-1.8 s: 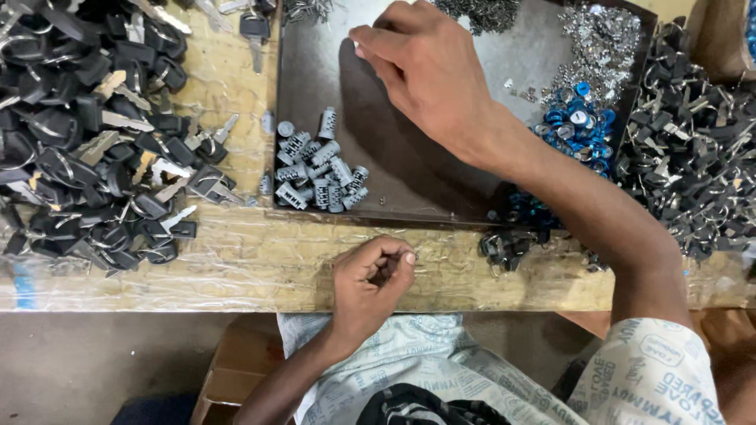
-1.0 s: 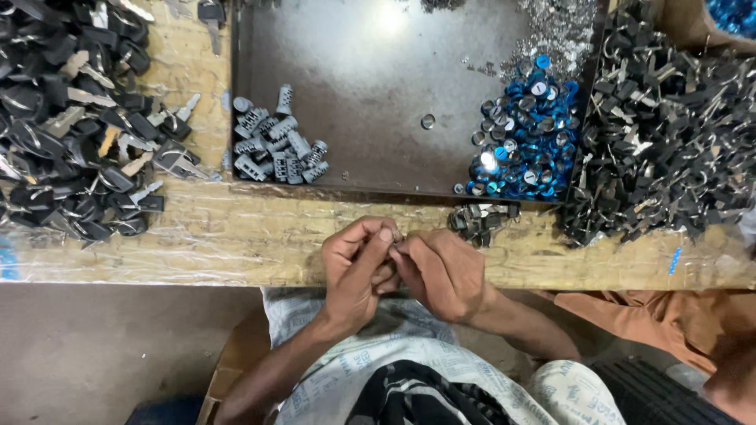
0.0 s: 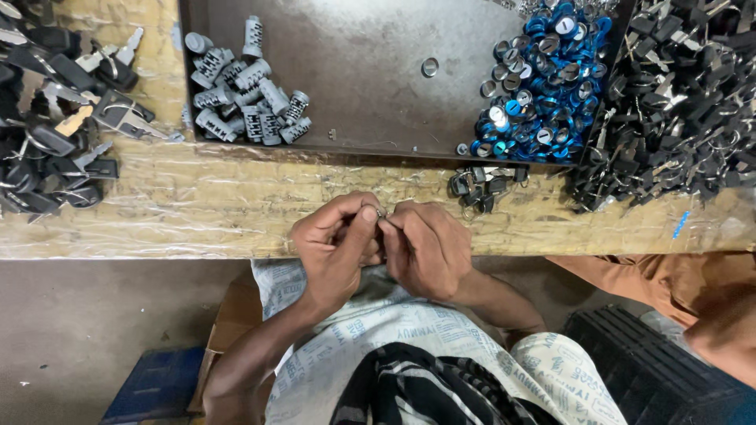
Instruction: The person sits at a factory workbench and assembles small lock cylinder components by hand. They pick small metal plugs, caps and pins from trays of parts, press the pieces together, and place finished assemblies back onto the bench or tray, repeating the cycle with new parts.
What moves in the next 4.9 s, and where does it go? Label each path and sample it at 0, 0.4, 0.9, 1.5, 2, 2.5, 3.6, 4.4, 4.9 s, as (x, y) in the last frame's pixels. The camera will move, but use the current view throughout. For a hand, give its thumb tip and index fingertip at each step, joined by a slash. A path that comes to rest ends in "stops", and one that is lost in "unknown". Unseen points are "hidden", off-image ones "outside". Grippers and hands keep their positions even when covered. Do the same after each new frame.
grey lock cylinder plug: (253, 35) (253, 35) (253, 35) (365, 87) (386, 208) (397, 216) (378, 212) (369, 217) (372, 210)
blue metal lock cap: (430, 67) (430, 67) (430, 67) (430, 67) (430, 67) (430, 67) (430, 67) (430, 67) (423, 106)
left hand: (368, 213)/(376, 207) (366, 217)/(378, 209) (372, 200)/(378, 202) (356, 199)/(364, 209) (364, 197)/(370, 207) (373, 208)/(374, 219) (363, 212)/(361, 219) (369, 215)/(369, 208) (374, 214)/(366, 208)
right hand: (384, 214)/(393, 214) (374, 223)/(393, 204) (377, 155)/(376, 142) (395, 107)/(369, 78) (392, 215)/(393, 195) (400, 222)/(403, 201) (385, 227)/(387, 202) (379, 222)/(393, 185) (427, 132)/(426, 85)

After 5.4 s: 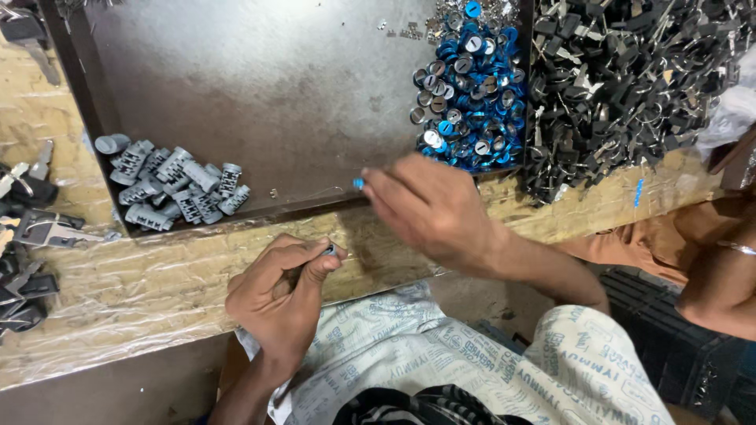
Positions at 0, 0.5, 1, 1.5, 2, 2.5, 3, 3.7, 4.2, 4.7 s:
grey lock cylinder plug: (331, 249) (359, 287) (379, 311) (368, 277) (362, 277) hidden hidden (339, 245) (333, 242) (333, 242)
blue metal lock cap: (358, 183) (389, 276) (380, 277) (372, 278) (364, 275) (339, 274) (336, 256) (347, 244) stops
pair of black-headed keys on a ring: hidden (434, 228) (434, 228) (434, 228) (408, 237) (361, 270) (342, 244) (363, 235) stops
left hand: (335, 253)/(327, 244) (347, 288)/(337, 278) (363, 300)/(361, 280) (360, 273)/(357, 266) (349, 277)/(360, 267) (337, 272)/(332, 260) (336, 256)/(335, 244) (335, 255)/(326, 233) (310, 236)/(316, 230) (293, 249)/(303, 245)
right hand: (372, 196)/(370, 179) (382, 287)/(390, 273) (364, 326)/(380, 287) (419, 267)/(425, 246) (428, 255)/(419, 225) (367, 277)/(380, 268) (356, 255)/(359, 240) (377, 157)/(378, 150) (366, 93)/(361, 81) (354, 29)/(359, 31)

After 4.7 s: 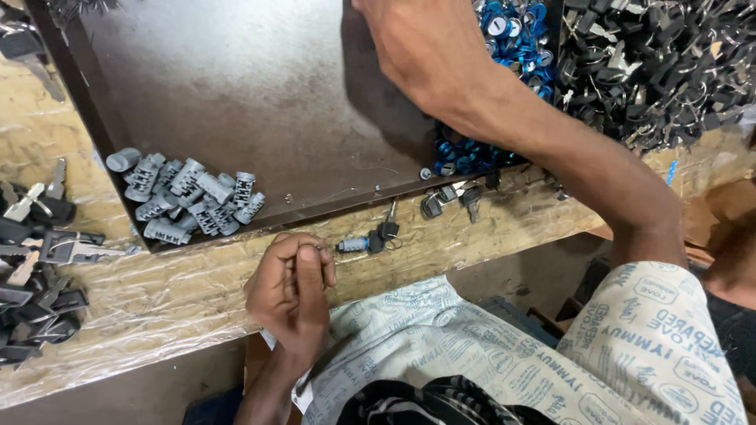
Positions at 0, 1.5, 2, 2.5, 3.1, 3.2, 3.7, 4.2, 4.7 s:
grey lock cylinder plug: (123, 159) (123, 159) (123, 159) (123, 159) (123, 159) (123, 159) (123, 159) (123, 159) (261, 101)
left hand: (311, 247)/(321, 242) (334, 230)/(334, 232) (351, 236)/(346, 239) (337, 230)/(336, 229) (362, 244)/(371, 237) (368, 250)/(377, 243) (359, 248)/(367, 237) (337, 239)/(342, 236) (334, 229)/(342, 229)
right hand: (366, 9)/(371, 12) (355, 110)/(351, 102) (262, 1)/(232, 1) (256, 4)/outside (378, 246)/(395, 244) (384, 251)/(400, 245) (364, 263)/(370, 243) (297, 120)/(305, 128) (269, 97)/(263, 88)

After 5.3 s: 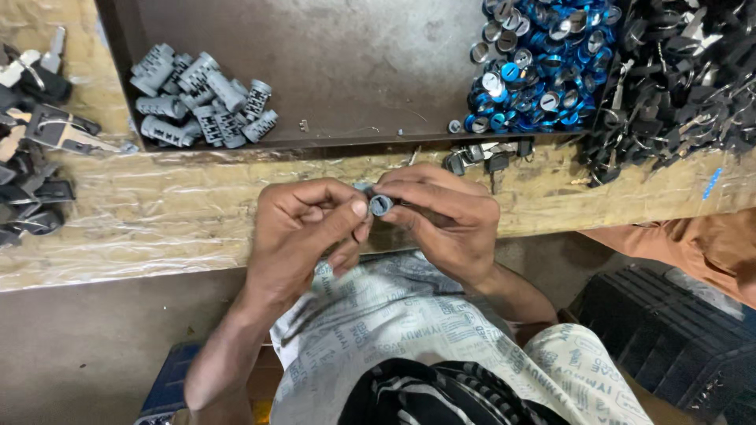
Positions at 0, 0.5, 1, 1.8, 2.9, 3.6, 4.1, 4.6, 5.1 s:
grey lock cylinder plug: (380, 205) (370, 207) (370, 199) (332, 197) (390, 221) (380, 248) (379, 250) (381, 271) (352, 252)
blue metal lock cap: hidden hidden hidden hidden (402, 214) (396, 237) (387, 242) (383, 269) (371, 250)
left hand: (355, 205)/(366, 212) (353, 208)/(354, 205) (360, 198)/(356, 185) (333, 199)/(327, 185) (386, 221)/(380, 211) (378, 247)/(377, 235) (360, 249)/(373, 236) (373, 268)/(386, 240) (380, 249)/(393, 238)
right hand: (384, 213)/(384, 187) (378, 212)/(378, 188) (371, 208)/(378, 185) (502, 30)/(509, 19) (410, 218)/(418, 208) (405, 240)/(403, 228) (394, 249)/(393, 229) (375, 283)/(382, 258) (383, 248)/(388, 246)

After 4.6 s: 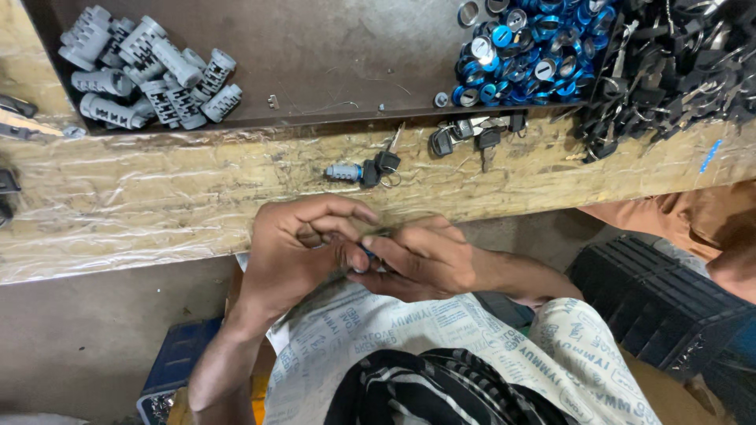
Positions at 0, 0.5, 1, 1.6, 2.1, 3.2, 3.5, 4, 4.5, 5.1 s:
grey lock cylinder plug: (343, 172) (343, 172) (357, 141) (342, 155) (351, 163) hidden hidden hidden hidden hidden
grey lock cylinder plug: (367, 254) (336, 235) (299, 213) hidden hidden hidden hidden hidden hidden hidden
blue metal lock cap: (360, 174) (360, 174) (367, 153) (339, 170) (363, 163) hidden hidden hidden hidden hidden
blue metal lock cap: (370, 251) (356, 233) (304, 208) (311, 213) hidden hidden hidden hidden hidden hidden
pair of black-headed keys on a ring: (380, 168) (380, 168) (391, 170) (333, 197) (365, 181) hidden hidden hidden hidden hidden
left hand: (360, 250)/(373, 221) (365, 233)/(379, 220) (309, 209)/(316, 192) (314, 216)/(316, 196) (350, 200)/(354, 191) (364, 185)/(363, 187) (373, 203)/(373, 187) (315, 169)/(325, 163) (301, 181)/(313, 179) (350, 186)/(344, 183)
right hand: (362, 266)/(367, 242) (369, 230)/(373, 229) (396, 186)/(402, 138) (340, 221)/(352, 206) (364, 189)/(374, 180) outside (400, 164)/(397, 154) outside unknown

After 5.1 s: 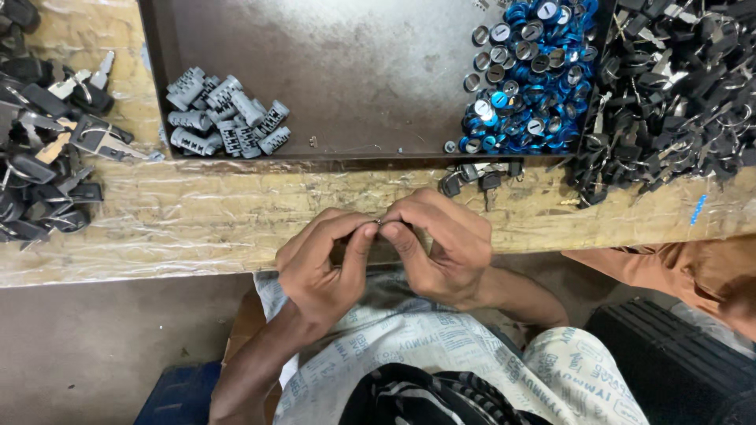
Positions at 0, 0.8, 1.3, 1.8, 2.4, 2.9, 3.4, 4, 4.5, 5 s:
grey lock cylinder plug: (274, 114) (274, 114) (274, 114) (274, 114) (274, 114) (274, 114) (274, 114) (396, 215) (403, 228) (389, 226)
left hand: (370, 221)/(365, 218) (364, 223)/(362, 223) (337, 196)/(341, 197) (338, 203)/(340, 205) (363, 228)/(378, 230) (369, 226)/(377, 225) (338, 211)/(346, 212) (351, 216)/(367, 222) (379, 224)/(386, 231) (376, 226)/(371, 226)
right hand: (384, 218)/(390, 215) (377, 233)/(386, 213) unknown

